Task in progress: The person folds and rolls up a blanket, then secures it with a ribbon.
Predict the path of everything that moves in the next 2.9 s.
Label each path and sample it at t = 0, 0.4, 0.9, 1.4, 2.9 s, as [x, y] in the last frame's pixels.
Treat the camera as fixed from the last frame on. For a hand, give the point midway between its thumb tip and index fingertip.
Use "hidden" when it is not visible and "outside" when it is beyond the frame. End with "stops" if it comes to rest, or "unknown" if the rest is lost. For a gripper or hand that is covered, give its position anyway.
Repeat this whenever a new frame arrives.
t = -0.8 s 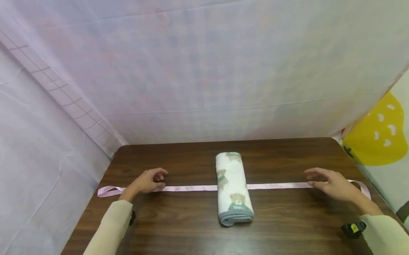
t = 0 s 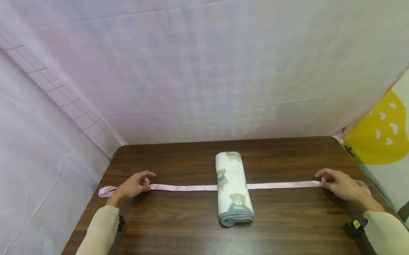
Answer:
right hand: [321, 178] [321, 173] [319, 173] [321, 164] [268, 139]

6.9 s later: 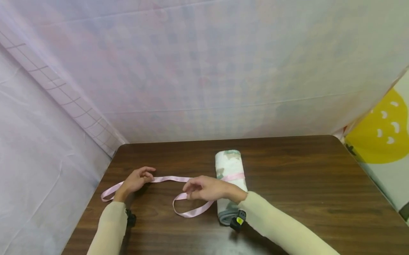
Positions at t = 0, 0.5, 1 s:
pink satin ribbon: [232, 177] [190, 180] [211, 182]
left hand: [162, 173] [170, 165] [190, 162]
right hand: [193, 193] [202, 175] [202, 166]

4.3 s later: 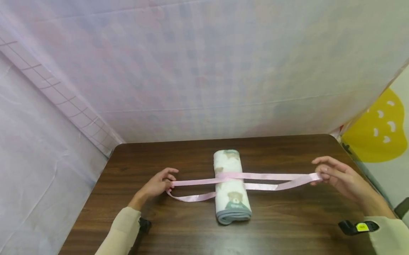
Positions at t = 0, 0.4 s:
right hand: [320, 165] [313, 178]

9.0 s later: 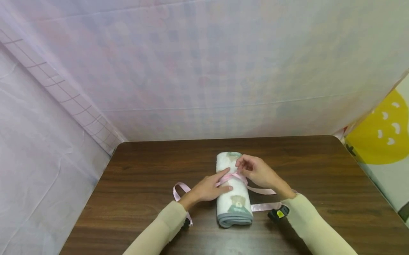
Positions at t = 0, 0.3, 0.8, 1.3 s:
right hand: [243, 168] [245, 171] [247, 168] [267, 154]

